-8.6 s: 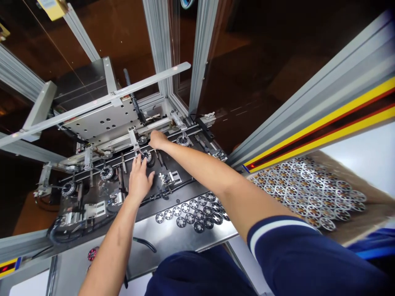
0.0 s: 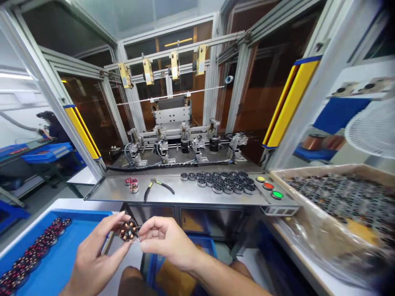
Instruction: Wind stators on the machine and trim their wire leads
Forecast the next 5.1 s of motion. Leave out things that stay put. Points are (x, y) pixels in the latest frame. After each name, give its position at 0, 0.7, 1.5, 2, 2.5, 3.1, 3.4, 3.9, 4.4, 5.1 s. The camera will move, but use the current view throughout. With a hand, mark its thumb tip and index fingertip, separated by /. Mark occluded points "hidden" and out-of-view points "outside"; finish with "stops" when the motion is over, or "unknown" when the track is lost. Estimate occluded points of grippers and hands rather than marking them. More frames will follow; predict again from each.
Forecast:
copper-wound stator: (128, 230) (162, 251) (171, 277) (173, 275) (171, 284) (170, 293) (171, 293) (168, 294) (162, 291) (160, 295)
left hand: (126, 238)/(121, 214) (161, 259)/(148, 231) (170, 283)/(164, 248) (179, 282)/(168, 255) (175, 293)/(168, 270) outside/(170, 277) outside/(171, 278) outside/(169, 280) outside/(162, 277) outside/(161, 280)
right hand: (139, 255)/(142, 237) outside/(209, 288) outside outside (183, 284)/(190, 295) (177, 294)/(185, 294) (184, 283)/(187, 293) outside/(181, 281) outside/(180, 292) (176, 295)/outside

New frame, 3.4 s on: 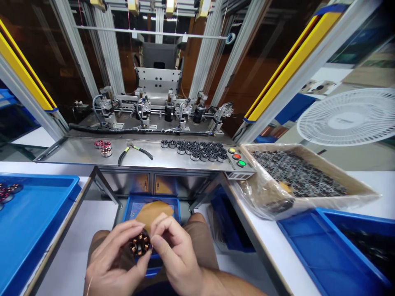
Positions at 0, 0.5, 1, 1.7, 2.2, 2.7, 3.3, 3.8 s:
copper-wound stator: (140, 244) (137, 246) (130, 245) (128, 249) (119, 258) (125, 262) (131, 262) (131, 257)
left hand: (141, 248)/(141, 232) (138, 250)/(139, 235) (133, 250)/(132, 234) (130, 252)/(130, 236) (124, 261)/(125, 246) (133, 273)/(129, 243) (140, 270)/(134, 240) (137, 260)/(128, 244)
right hand: (154, 236)/(156, 243) (147, 250)/(152, 235) (142, 260)/(150, 243) (146, 249)/(148, 256) (140, 258)/(138, 264) outside/(133, 261) (149, 284)/(141, 280) (151, 266)/(146, 267)

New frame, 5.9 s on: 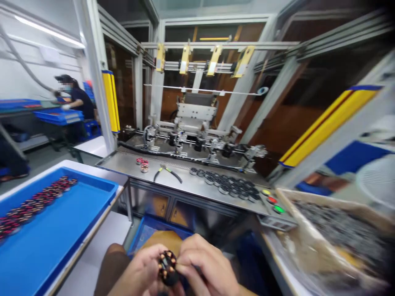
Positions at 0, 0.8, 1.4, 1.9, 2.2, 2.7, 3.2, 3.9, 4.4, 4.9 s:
copper-wound stator: (168, 266) (173, 257) (179, 268) (174, 275) (173, 253) (174, 243) (174, 241) (172, 254) (181, 248) (179, 247)
left hand: (156, 266)/(174, 262) (169, 266)/(174, 252) (173, 270)/(184, 271) (170, 248)/(186, 279) (161, 259)/(165, 235) (169, 254)/(166, 229) (169, 256)/(166, 239) (158, 263)/(169, 241) (165, 263)/(158, 222) (176, 262)/(172, 236)
right hand: (183, 267)/(178, 273) (186, 267)/(182, 260) unknown

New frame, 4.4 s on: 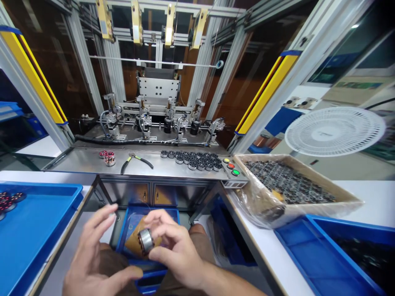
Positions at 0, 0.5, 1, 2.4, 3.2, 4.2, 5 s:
copper-wound stator: (146, 241) (145, 240) (141, 246) (95, 247) (95, 260) (124, 248) (128, 257)
green and black wire cutters: (134, 160) (134, 160) (134, 160) (126, 163) (150, 164) (149, 274) (155, 270)
left hand: (133, 260)/(119, 222) (144, 255)/(140, 229) (142, 257)/(141, 238) (97, 256)/(89, 238) (95, 274)/(95, 261) (122, 259)/(124, 249) (124, 271)/(126, 254)
right hand: (148, 261)/(150, 250) (152, 267)/(154, 249) (167, 237)/(169, 244) (118, 169)/(132, 154) (144, 169)/(143, 168) outside/(137, 257) (162, 294)/(139, 257)

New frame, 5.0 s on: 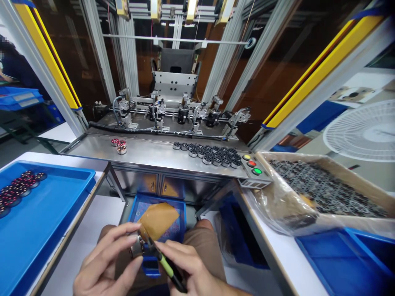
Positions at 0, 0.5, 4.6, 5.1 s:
copper-wound stator: (137, 246) (140, 252) (116, 244) (81, 266)
green and black wire cutters: (162, 260) (163, 265) hidden (138, 152)
left hand: (133, 258)/(135, 243) (134, 259)/(137, 241) (111, 246)/(109, 233) (80, 287)/(74, 254)
right hand: (169, 284)/(148, 247) (166, 295)/(151, 242) unknown

